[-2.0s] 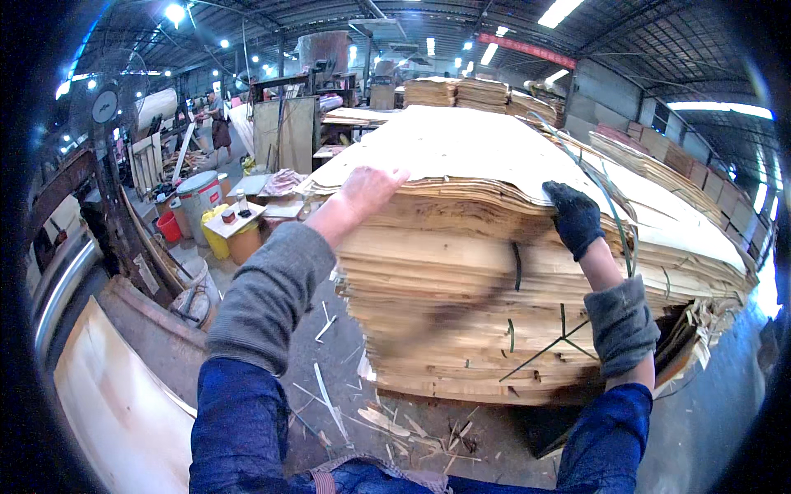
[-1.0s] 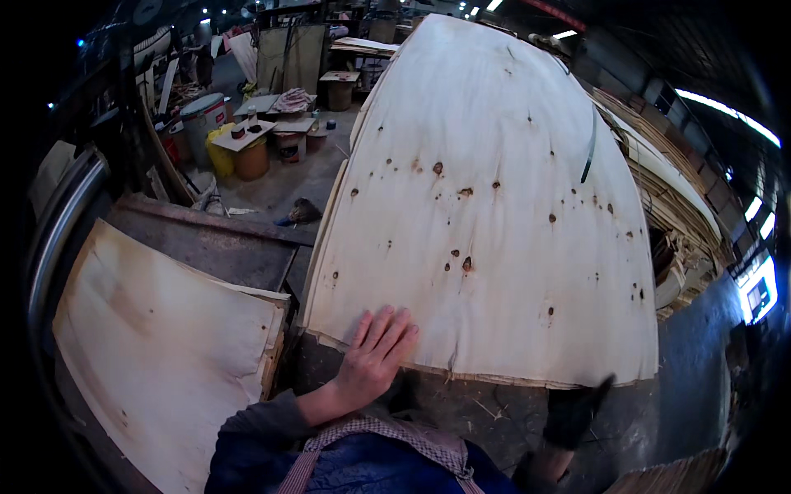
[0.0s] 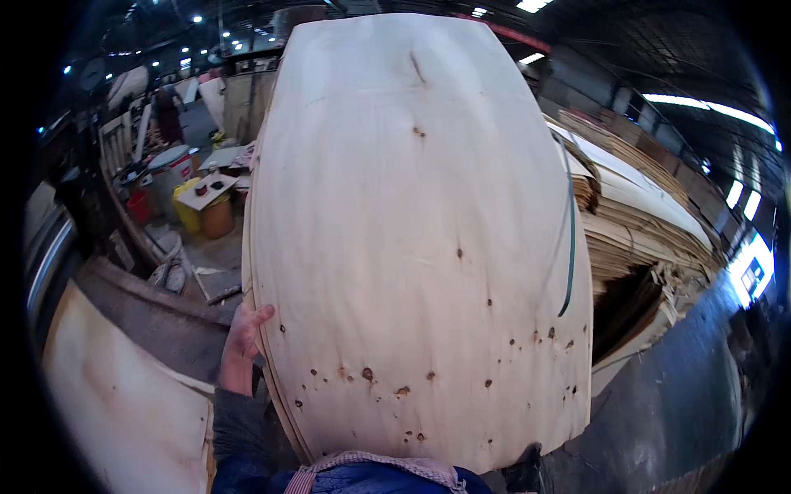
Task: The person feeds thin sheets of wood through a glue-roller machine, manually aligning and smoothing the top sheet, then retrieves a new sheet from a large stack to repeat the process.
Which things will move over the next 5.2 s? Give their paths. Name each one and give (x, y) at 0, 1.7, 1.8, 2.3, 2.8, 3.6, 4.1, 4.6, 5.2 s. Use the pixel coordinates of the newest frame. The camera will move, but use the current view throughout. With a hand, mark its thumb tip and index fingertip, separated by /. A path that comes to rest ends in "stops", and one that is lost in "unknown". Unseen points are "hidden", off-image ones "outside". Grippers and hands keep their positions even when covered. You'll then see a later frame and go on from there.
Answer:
bundle of pale veneer sheets: (420, 247) (158, 398) (133, 393) (112, 376) (89, 393) (155, 473) stops
left hand: (276, 307)/(278, 284) (157, 493)/(163, 490) (130, 475)/(136, 472) (142, 486)/(138, 486) (134, 483)/(118, 468) outside outside outside outside
right hand: (498, 408)/(477, 401) (352, 338)/(344, 350) (322, 340)/(315, 347) (258, 375)/(258, 374) (254, 380)/(267, 402) (200, 385)/(202, 388) (211, 395)/(210, 397) (208, 392)/(207, 395) (171, 377)/(168, 381)

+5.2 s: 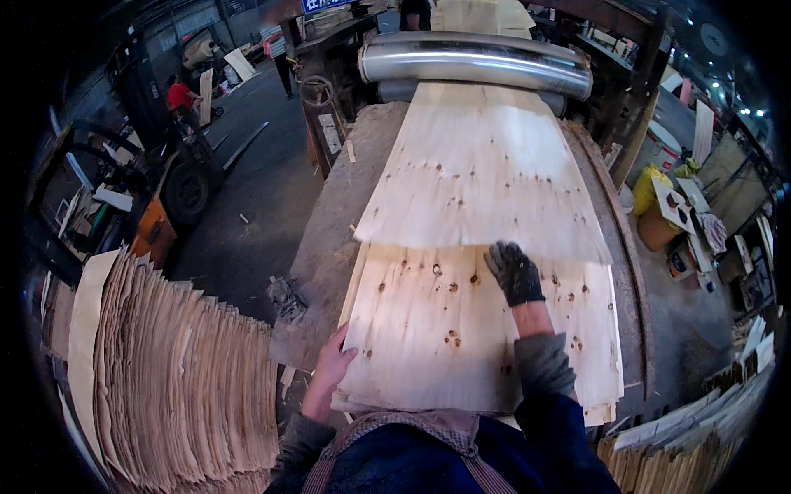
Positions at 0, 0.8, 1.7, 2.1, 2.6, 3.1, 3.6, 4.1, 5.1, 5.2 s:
knotty veneer sheet: (482, 161) (442, 87) hidden hidden hidden hidden hidden hidden hidden hidden
knotty veneer sheet: (470, 315) (454, 240) (476, 168) (460, 119) (460, 119) hidden hidden hidden hidden hidden
knotty veneer sheet: hidden hidden (466, 323) (473, 266) (460, 244) (483, 171) (466, 121) (466, 121) hidden hidden
pale veneer sheet: hidden hidden hidden hidden hidden (461, 332) (480, 266) (457, 243) (461, 115) (461, 115)
left hand: (355, 351)/(350, 324) (340, 328)/(342, 284) (363, 353)/(350, 328) (353, 343)/(355, 319) (336, 322)/(333, 288) (361, 347)/(348, 320) (360, 347)/(351, 312) (340, 327)/(343, 288) (348, 346)/(346, 313) (349, 344)/(347, 308)
right hand: (517, 248)/(510, 245) (503, 403)/(487, 403) (493, 267)/(482, 257) (458, 379)/(444, 365) (498, 406)/(493, 409) (510, 263)/(495, 256) (459, 376)/(443, 366) (501, 403)/(485, 407) (455, 368)/(437, 360) (459, 386)/(439, 380)

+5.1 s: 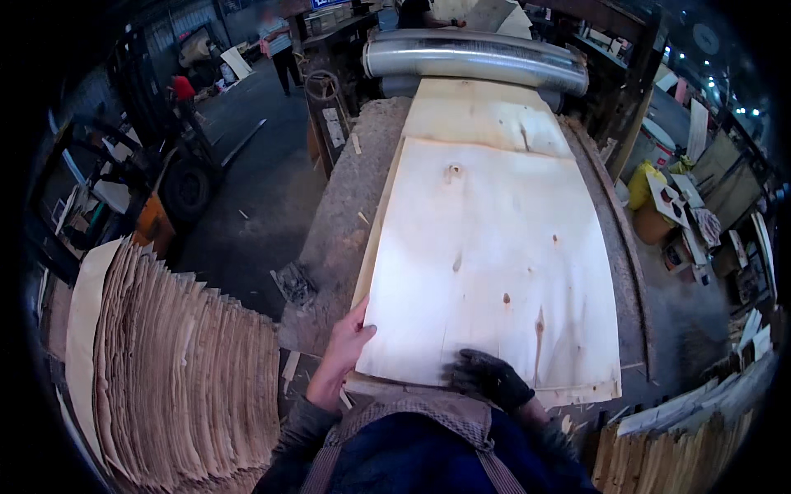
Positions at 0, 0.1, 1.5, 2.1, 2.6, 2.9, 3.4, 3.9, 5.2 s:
pale veneer sheet: (492, 247) (493, 247) (487, 131) (487, 131) hidden hidden hidden hidden hidden
wavy-grained veneer sheet: hidden hidden (487, 269) (475, 233) (492, 186) (492, 152) (492, 152) hidden hidden
veneer sheet with oval marks: hidden hidden hidden hidden (471, 338) (471, 338) (493, 245) (496, 219) (473, 95)
left hand: (374, 333)/(371, 300) (376, 330)/(373, 295) (370, 340)/(359, 321) (345, 316)/(347, 283) (375, 338)/(356, 312) (373, 341)/(359, 318) (366, 332)/(370, 303) (365, 331)/(355, 305) (361, 325)/(368, 306)
right hand: (480, 349)/(462, 343) (484, 366)/(464, 362) (493, 326)/(478, 318) (514, 388)/(504, 389) (522, 292)/(509, 290) (496, 277)/(484, 270) (503, 388)/(490, 385) (514, 363)/(509, 369) (518, 391)/(504, 393)

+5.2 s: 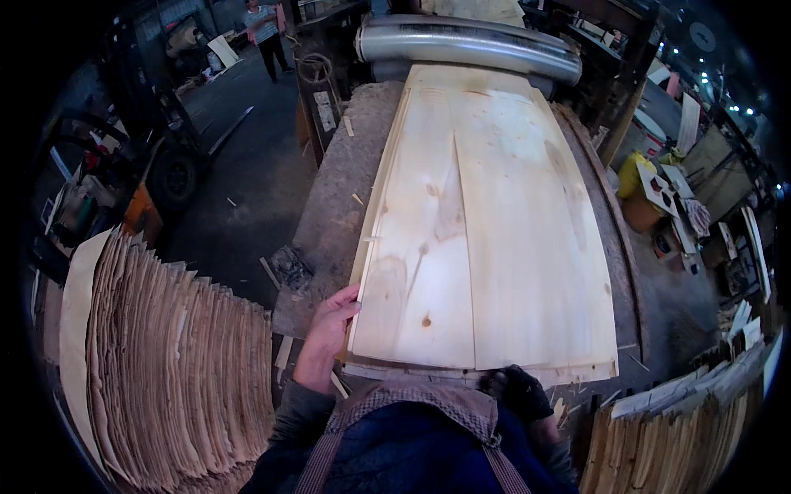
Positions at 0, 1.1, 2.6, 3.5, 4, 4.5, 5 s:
narrow veneer sheet: (525, 222) (498, 141) hidden hidden hidden hidden hidden
pale veneer sheet: (420, 241) (464, 278) (502, 152) (474, 76) hidden hidden hidden
pale veneer sheet: hidden hidden (475, 302) (488, 215) (501, 174) (489, 115) (489, 115)
smooth pale veneer sheet: hidden hidden hidden hidden (468, 330) (468, 330) (487, 217)
left hand: (361, 307)/(366, 287) (375, 318)/(360, 295) (378, 324)/(362, 298) (372, 303)/(368, 266) (374, 325)/(354, 298) (367, 324)/(360, 298) (375, 305)/(370, 269)
right hand: (517, 369)/(504, 371) (465, 223)/(452, 217) (517, 242)/(510, 240) (518, 365)/(505, 369) (522, 280)/(512, 285) (492, 285)/(477, 279) (509, 366)/(493, 367)

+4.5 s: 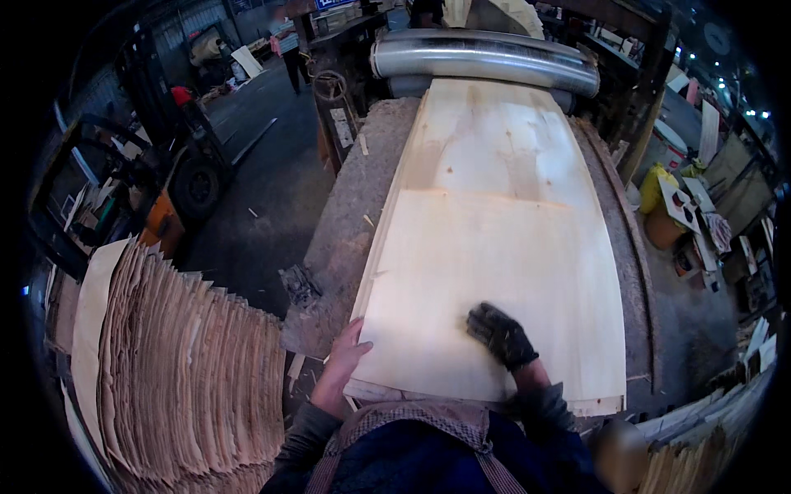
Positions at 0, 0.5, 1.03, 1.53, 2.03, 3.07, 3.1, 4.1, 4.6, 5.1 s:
smooth pale veneer sheet: (494, 278) (490, 247) (494, 206) (492, 145) (492, 145) hidden hidden hidden hidden hidden
brown-streaked veneer sheet: hidden hidden (465, 368) (465, 368) (487, 252) (494, 156) (494, 156) hidden hidden hidden
brown-streaked veneer sheet: hidden hidden hidden hidden hidden (484, 313) (484, 313) (486, 251) (497, 201) (495, 138)
left hand: (370, 346)/(366, 320) (371, 333)/(369, 296) (371, 339)/(354, 312) (376, 343)/(358, 318) (364, 335)/(366, 304) (369, 338)/(360, 321) (368, 338)/(362, 321) (369, 341)/(361, 319) (371, 333)/(360, 314) (366, 344)/(354, 318)
right hand: (497, 313)/(483, 306) (509, 397)/(493, 396) (525, 320)/(514, 326) (498, 302)/(490, 290) (498, 400)/(481, 393) (512, 274)/(506, 267) (510, 279)/(503, 272) (511, 420)/(506, 418) (534, 321)/(528, 325) (501, 321)/(491, 312)

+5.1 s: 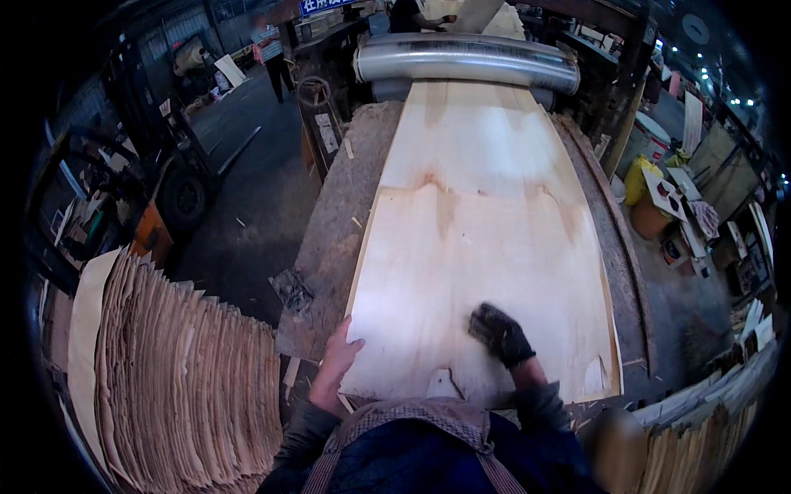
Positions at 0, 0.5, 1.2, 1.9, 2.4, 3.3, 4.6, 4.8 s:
notched veneer sheet: (480, 272) (473, 250) (487, 238) stops
long brown pole: (620, 225) (620, 225) (620, 225) (624, 222) (621, 224) (636, 272) (536, 65) (543, 67)
left hand: (361, 343)/(348, 318) (356, 329)/(356, 296) (363, 329)/(355, 307) (403, 332)/(394, 314) (507, 317)/(505, 299) (642, 337)/(644, 337) (448, 278)/(434, 263) (445, 278)/(432, 264)
right hand: (494, 313)/(483, 306) (503, 403)/(486, 401) (498, 407)/(494, 401) (627, 356)/(646, 343) (630, 363)/(648, 349) (616, 419)/(608, 414) (562, 137)/(560, 136) (580, 152)/(574, 147)

